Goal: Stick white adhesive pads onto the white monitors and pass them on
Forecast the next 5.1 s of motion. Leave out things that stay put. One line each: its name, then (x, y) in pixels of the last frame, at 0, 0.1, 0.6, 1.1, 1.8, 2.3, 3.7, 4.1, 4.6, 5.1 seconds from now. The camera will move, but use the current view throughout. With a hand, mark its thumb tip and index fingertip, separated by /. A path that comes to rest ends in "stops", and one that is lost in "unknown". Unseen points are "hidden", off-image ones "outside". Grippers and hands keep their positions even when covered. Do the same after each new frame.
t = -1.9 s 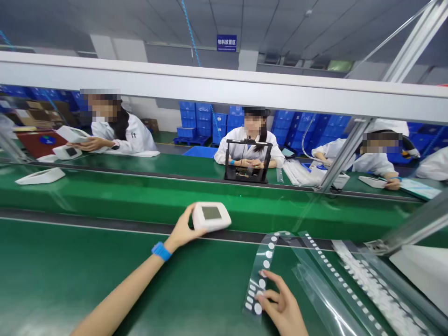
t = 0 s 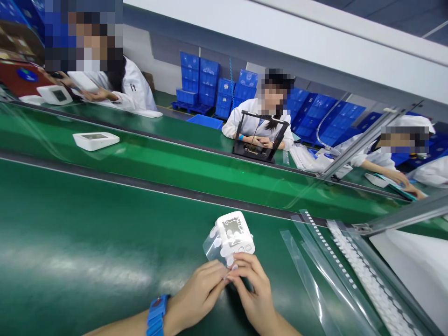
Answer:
clear strip of round white pads: (220, 245) (222, 244) (119, 182) (179, 205) (192, 216) (200, 225) (192, 214) stops
left hand: (229, 278)/(236, 288) (231, 277)/(238, 285) (175, 208)/(180, 209) (203, 226)/(206, 232) (215, 241)/(216, 255) (230, 269)/(234, 270) (218, 243)/(223, 238) (217, 243)/(222, 239) stops
right hand: (235, 274)/(229, 278) (236, 275)/(229, 279) (237, 251)/(236, 256) (236, 251)/(235, 256) (235, 253)/(236, 251) (233, 261)/(228, 262) (252, 244)/(251, 250) (251, 244)/(251, 249) (251, 245)/(254, 244) (250, 245)/(253, 241)

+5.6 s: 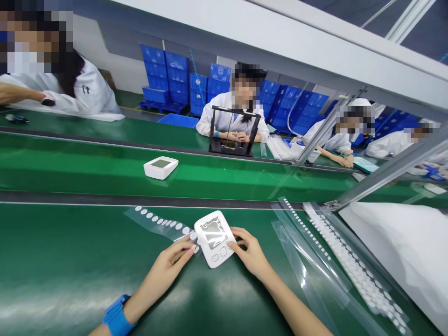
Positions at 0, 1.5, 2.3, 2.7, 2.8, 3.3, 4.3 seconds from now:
white monitor with grey screen: (215, 238) (230, 145) stops
white monitor with grey screen: (161, 167) (168, 166) (229, 236) (232, 234) stops
clear strip of round white pads: (165, 222) (161, 217) (168, 232) (174, 241) (175, 240) (183, 241) (193, 242)
left hand: (196, 250)/(198, 249) (179, 245)/(185, 252) (198, 262)/(202, 267) (208, 280)/(211, 282) (207, 279)/(211, 281) (210, 283)/(213, 287) (209, 287)/(211, 294)
right hand: (229, 241)/(226, 231) (166, 178)/(171, 158) (235, 231)/(210, 230) (209, 272)/(205, 276) (209, 272)/(204, 277) (214, 292)/(200, 293) (232, 248)/(231, 254)

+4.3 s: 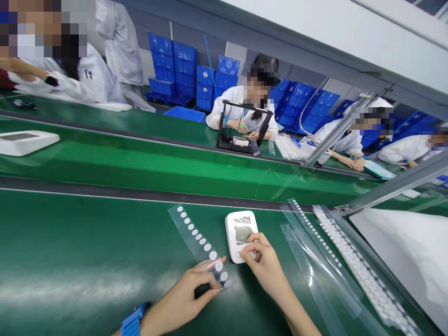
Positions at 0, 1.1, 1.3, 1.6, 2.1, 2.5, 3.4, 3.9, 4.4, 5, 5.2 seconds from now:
white monitor with grey screen: (242, 235) (242, 235) (242, 235) (242, 235) (242, 235) (242, 235) (243, 236) (243, 236) (243, 236) (240, 236) (230, 240)
clear strip of round white pads: (202, 242) (203, 239) (205, 237) (207, 234) (201, 239) (196, 223) (197, 222) (202, 225) (202, 225) (205, 231) (203, 230)
left hand: (220, 291)/(221, 298) (221, 287)/(225, 292) (223, 287)/(226, 290) (222, 281)/(225, 284) (217, 276)/(222, 282) (205, 254)/(206, 264) (205, 256)/(207, 266) (209, 264)/(212, 274) (209, 265)/(212, 274) (213, 276)/(212, 287) (213, 279)/(213, 289)
right hand: (243, 250)/(242, 257) (245, 248)/(247, 249) (243, 249)/(245, 250) (233, 271)/(228, 274) (226, 278)/(220, 282) (259, 248)/(257, 253) (259, 246)/(264, 246) (256, 247)/(254, 234) (257, 247)/(253, 236) (254, 247)/(251, 232) (251, 248)/(247, 230)

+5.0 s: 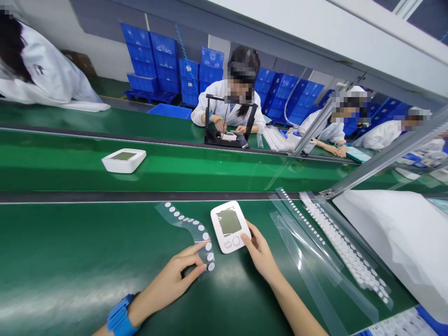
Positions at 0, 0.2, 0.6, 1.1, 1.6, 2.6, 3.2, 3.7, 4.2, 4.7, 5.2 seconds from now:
white monitor with grey screen: (230, 226) (222, 231) (223, 230) (226, 232) (222, 169) (228, 136) stops
white monitor with grey screen: (124, 160) (124, 160) (124, 160) (124, 160) (124, 160) (124, 160) (124, 160) (209, 152) (238, 179) (228, 243) (224, 234)
clear strip of round white pads: (195, 225) (193, 225) (189, 223) (189, 224) (192, 224) (244, 242) (290, 163) (287, 145) hidden hidden hidden
clear strip of oval white pads: (303, 217) (303, 217) (303, 217) (303, 217) (303, 217) (303, 217) (303, 217) (303, 217) (301, 215) (297, 216) (292, 239)
left hand: (205, 265)/(205, 275) (204, 268)/(205, 276) (204, 268)/(205, 278) (203, 268)/(203, 278) (198, 275)/(199, 282) unknown
right hand: (243, 234)/(240, 221) (239, 235)/(235, 220) (237, 238)/(235, 222) (236, 236)/(234, 223) (221, 169)/(223, 164) (243, 229)/(238, 212) (283, 141)/(284, 145) (285, 149)/(284, 149) (310, 216)/(306, 213) (302, 221)/(307, 219) (298, 241)/(289, 242)

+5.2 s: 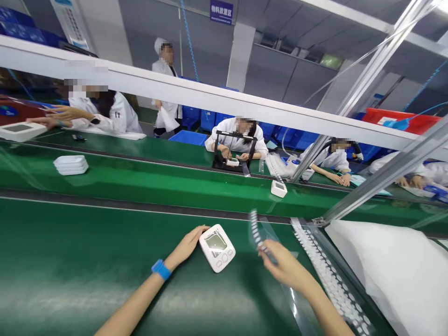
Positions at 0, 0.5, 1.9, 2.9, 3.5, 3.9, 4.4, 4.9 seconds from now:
clear strip of oval white pads: (270, 257) (202, 308) (182, 291) (182, 290) (189, 288) (189, 290) (186, 290) (187, 286)
left hand: (207, 231)/(214, 230) (206, 272)/(214, 267) (190, 256)/(198, 256) (189, 253)/(196, 253) (193, 262)/(199, 264) (193, 264)/(201, 266) (190, 257)/(197, 257) (189, 256)/(197, 256)
right hand: (266, 255)/(259, 255) outside/(189, 333) (201, 257)/(197, 262) (208, 255)/(208, 256) (201, 256)/(197, 260) (196, 260)/(190, 263) (197, 265)/(190, 268) (219, 249)/(218, 254)

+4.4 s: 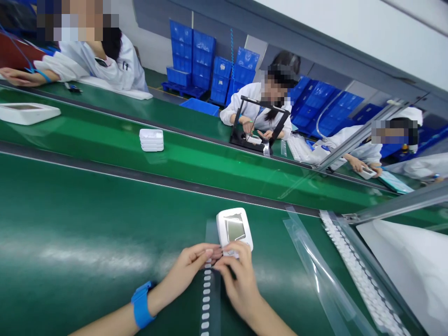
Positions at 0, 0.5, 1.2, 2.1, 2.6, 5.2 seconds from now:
white monitor with grey screen: (234, 231) (233, 233) (233, 233) (234, 232) (242, 165) (302, 173)
clear strip of oval white pads: (208, 283) (209, 277) (210, 276) (210, 280) (201, 250) (253, 226)
left hand: (217, 251)/(223, 249) (216, 249)/(222, 247) (217, 248)/(222, 248) (218, 254)/(225, 253) (201, 228)/(210, 226) (249, 243)/(250, 224)
right hand: (225, 261)/(217, 265) (249, 242)/(248, 248) (250, 240)/(257, 239) (248, 240)/(244, 228) (248, 167)/(250, 162) unknown

